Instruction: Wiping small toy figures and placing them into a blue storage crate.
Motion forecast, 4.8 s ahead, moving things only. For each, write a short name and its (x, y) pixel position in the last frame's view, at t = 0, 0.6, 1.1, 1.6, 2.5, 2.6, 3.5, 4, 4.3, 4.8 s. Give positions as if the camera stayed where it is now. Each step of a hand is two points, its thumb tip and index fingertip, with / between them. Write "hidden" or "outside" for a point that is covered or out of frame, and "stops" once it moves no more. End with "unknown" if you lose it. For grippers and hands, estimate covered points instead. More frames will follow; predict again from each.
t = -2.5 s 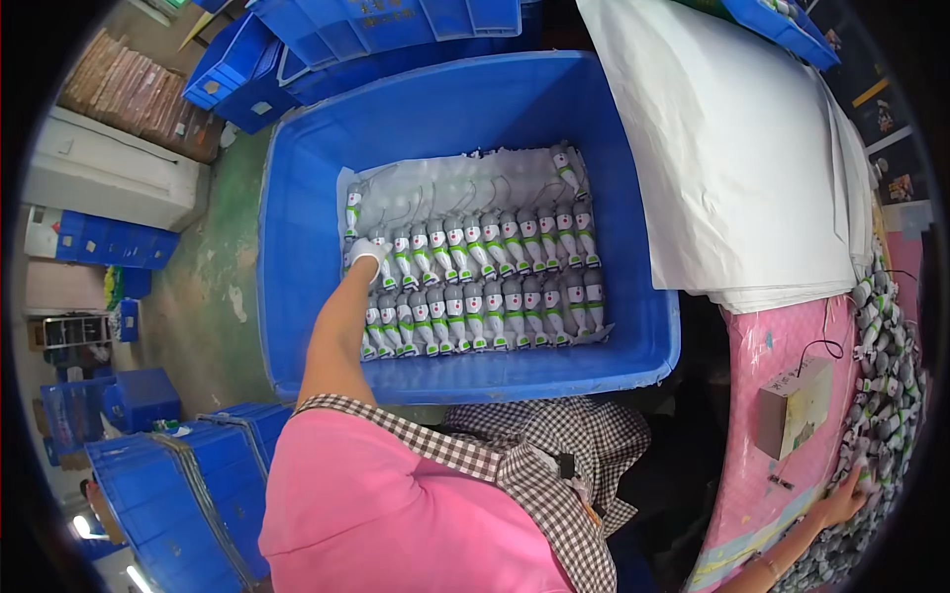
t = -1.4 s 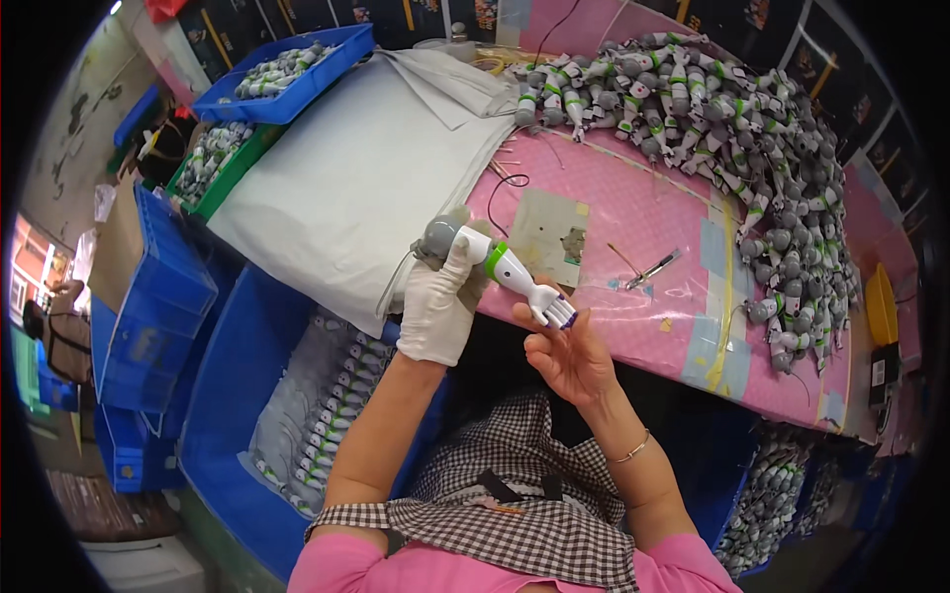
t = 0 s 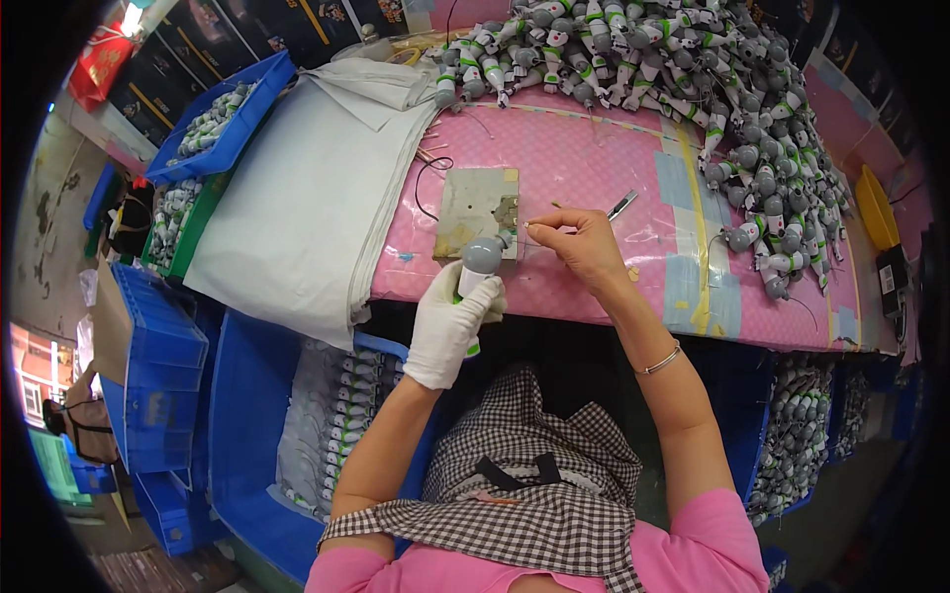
white, green and grey toy arm: (475, 289) (464, 271) (465, 274) (425, 292) (314, 519) (318, 522) (298, 516) stops
left hand: (492, 276)/(490, 274) (485, 247)/(496, 254) (489, 247)/(500, 257) (475, 262)/(487, 264) (337, 499)/(336, 508) (338, 499)/(337, 508) (352, 488)/(346, 480) (354, 500)/(350, 493) (353, 469)/(351, 460) (355, 460)/(354, 455)
right hand: (533, 225)/(530, 226) (533, 221)/(534, 216) (528, 226)/(531, 227) (525, 211)/(531, 209) (664, 209)/(661, 193) (661, 213)/(661, 197) (689, 236)/(687, 223) (664, 230)/(661, 218) (664, 234)/(661, 220) (667, 237)/(665, 223)

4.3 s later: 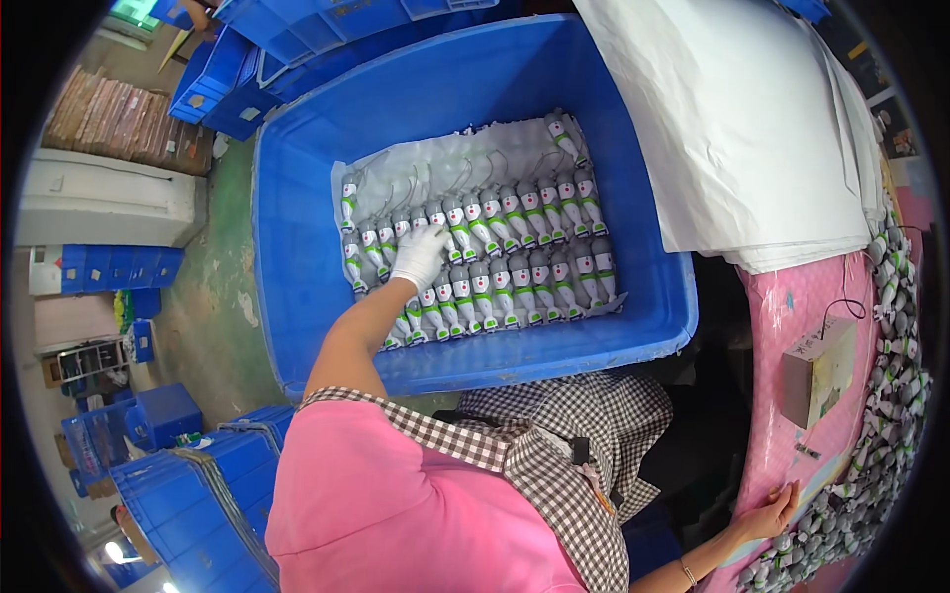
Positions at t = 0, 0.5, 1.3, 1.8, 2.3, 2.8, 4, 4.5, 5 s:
white, green and grey toy arm: hidden hidden hidden hidden (776, 569) (797, 552) (826, 426) (795, 397) (761, 399)
left hand: (435, 248)/(444, 239) (449, 246)/(453, 240) (514, 240)/(522, 233) (498, 246)/(509, 223) (521, 231)/(530, 224) (772, 456)/(783, 445) (851, 401)/(857, 375) (830, 354)/(824, 382) (795, 354)/(800, 411)
right hand: (789, 487)/(796, 478) (786, 489)/(794, 482) (782, 493)/(790, 486) (763, 478)/(769, 474) (783, 561)/(782, 580) (794, 561)/(807, 553) (758, 494)/(798, 462) (726, 438)/(759, 429) (828, 438)/(824, 409)

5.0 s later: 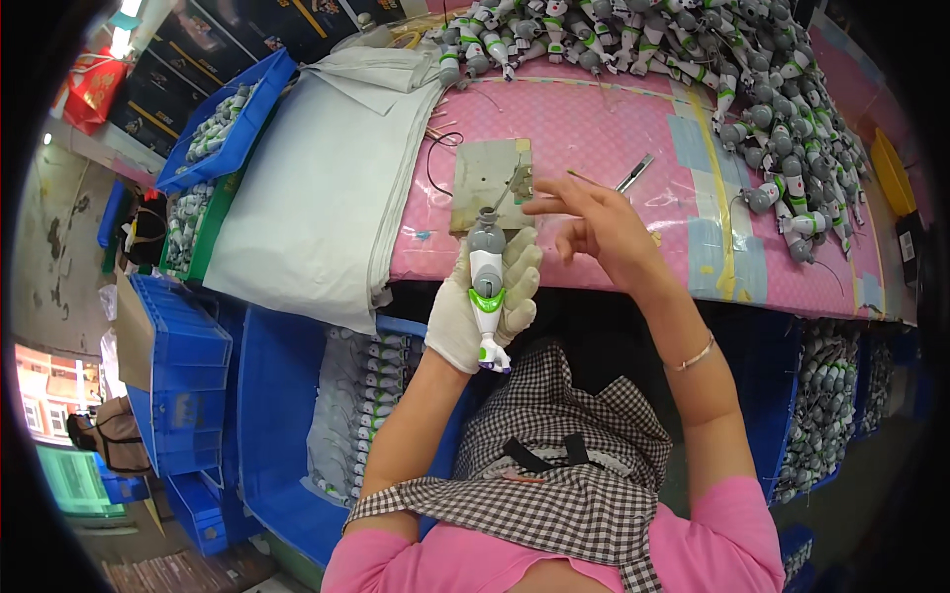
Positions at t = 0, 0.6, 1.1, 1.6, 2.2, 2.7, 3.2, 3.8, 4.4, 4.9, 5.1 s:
white, green and grey toy arm: (487, 289) (509, 301) (510, 254) (496, 273) (349, 342) hidden hidden hidden hidden hidden hidden
white, green and grey toy arm: hidden hidden hidden hidden hidden hidden outside (471, 204) (485, 230) (486, 253) (496, 280)
left hand: (458, 243)/(521, 232) (529, 287)/(529, 284) (501, 214)/(524, 221) (490, 251)/(504, 256) (344, 339)/(353, 336) (366, 319)/(374, 314) (283, 331)/(269, 328) (416, 177)/(439, 158) (424, 185)/(487, 193) (422, 204)/(496, 199) (447, 228)/(519, 234)
right hand: (561, 187)/(536, 190) (564, 195)/(551, 200) (545, 186)/(552, 210) (576, 166)/(576, 180) (739, 158)/(733, 153) (708, 139)/(709, 135) (630, 4)/outside (558, 238)/(527, 217) (520, 308)/(526, 262) (535, 314)/(529, 294) (573, 176)/(556, 180)

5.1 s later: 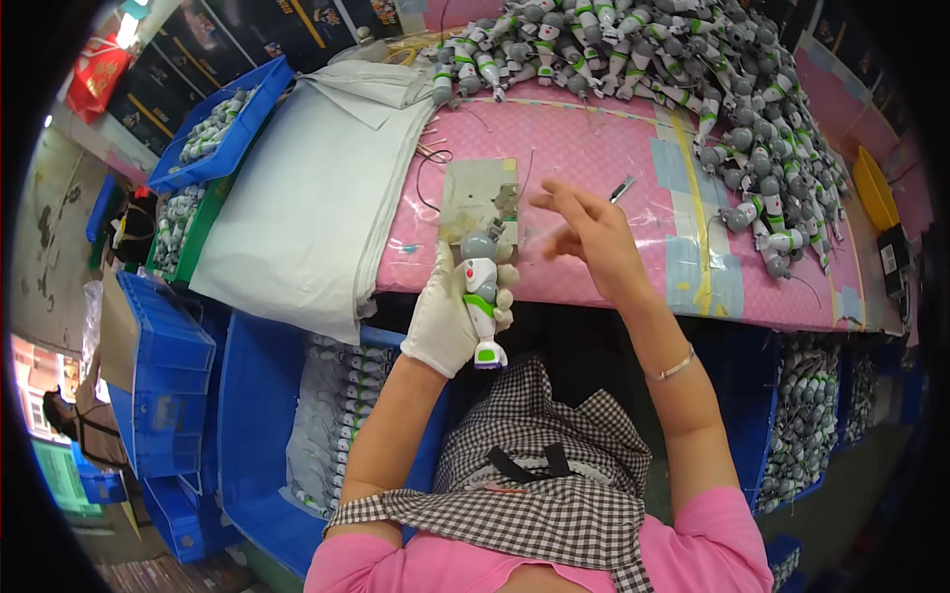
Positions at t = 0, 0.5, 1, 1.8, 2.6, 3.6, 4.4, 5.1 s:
white, green and grey toy arm: (479, 294) (496, 310) (491, 273) (417, 307) hidden hidden hidden hidden
white, green and grey toy arm: hidden hidden hidden hidden (783, 252) (546, 153) (474, 242) (493, 327)
left hand: (434, 242)/(502, 250) (508, 283)/(517, 287) (481, 237)/(507, 240) (372, 276)/(426, 258) (335, 381)/(332, 363) (475, 203)/(487, 188) (431, 210)/(488, 196) (464, 276)/(516, 285)
right hand: (556, 196)/(540, 199) (539, 207)/(530, 215) (528, 203)/(530, 224) (546, 155)/(535, 154) (779, 239)/(776, 234) (575, 210)/(575, 199) (505, 325)/(493, 291) (566, 199)/(548, 193)

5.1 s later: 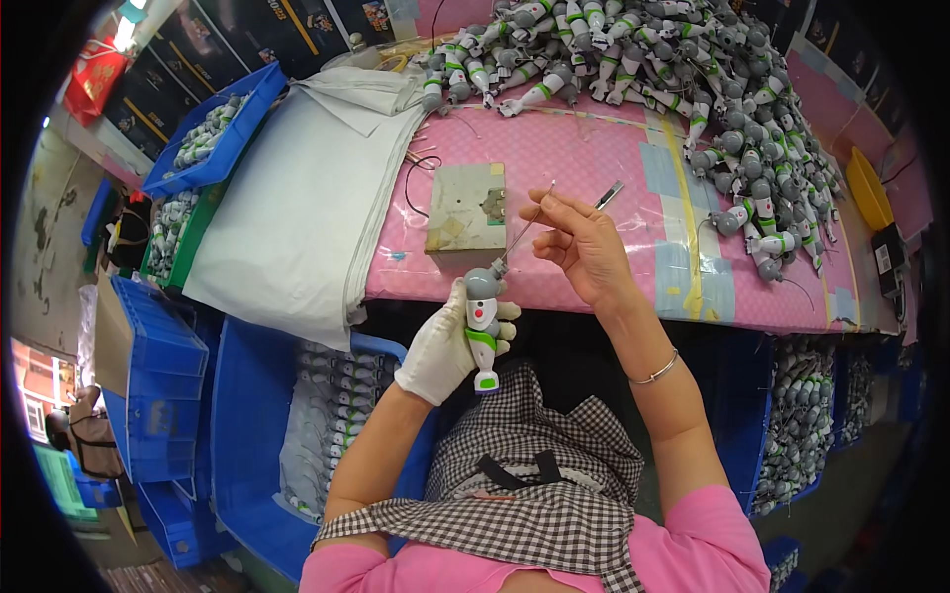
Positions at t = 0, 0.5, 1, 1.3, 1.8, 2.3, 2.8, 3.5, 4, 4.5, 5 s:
white, green and grey toy arm: (481, 329) (473, 281) (477, 274) (478, 274) (306, 402) (314, 400) (318, 370) hidden hidden hidden hidden
white, green and grey toy arm: (539, 92) (539, 92) (539, 92) (539, 92) (545, 87) (644, 159) (608, 246) (407, 272) (415, 299) (464, 341) (466, 277)
left hand: (450, 279)/(504, 288) (474, 251)/(485, 251) (465, 237)/(486, 243) (462, 239)/(484, 240) (283, 382)/(283, 383) (307, 384)/(310, 389) (308, 372)/(306, 373) (378, 254)/(397, 237) (367, 255)/(426, 241) (432, 291)/(493, 303) (471, 254)/(484, 256)
right hand: (552, 200)/(535, 195) (520, 210)/(520, 214) (520, 211)/(525, 212) (521, 201)/(525, 209) (537, 88)/(533, 97) (668, 172)/(653, 164) (606, 273)/(605, 247) (496, 314)/(466, 285) (491, 321)/(472, 301) (532, 220)/(514, 215) (515, 205)/(517, 224)

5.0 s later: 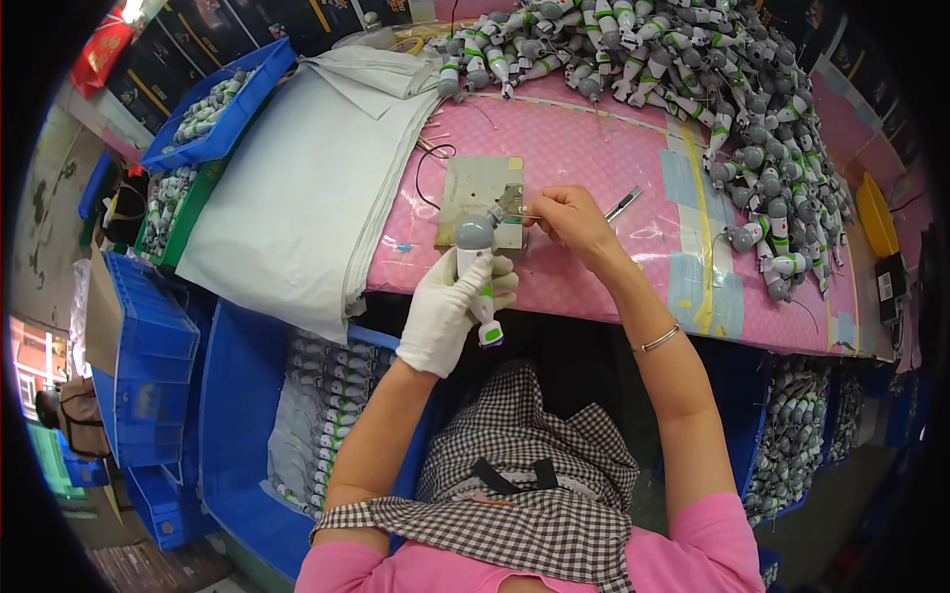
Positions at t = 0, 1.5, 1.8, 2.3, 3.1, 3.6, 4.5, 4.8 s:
white, green and grey toy arm: (478, 279) (299, 434) (309, 393) (293, 385) hidden hidden hidden hidden
white, green and grey toy arm: hidden (596, 79) (643, 91) (689, 126) (424, 234) (445, 252) (460, 289) (462, 287)
left hand: (485, 253)/(496, 256) (298, 414)/(299, 420) (302, 383)/(303, 392) (291, 369)/(287, 371) (390, 199)/(411, 184) (405, 231)/(450, 212) (425, 252)/(476, 261) (423, 250)/(470, 266)
right hand: (531, 203)/(532, 223) (600, 89)/(603, 73) (664, 93)/(663, 86) (730, 133)/(707, 119) (525, 254)/(503, 245) (490, 331)/(478, 295) (509, 261)/(506, 253) (486, 271)/(482, 261)

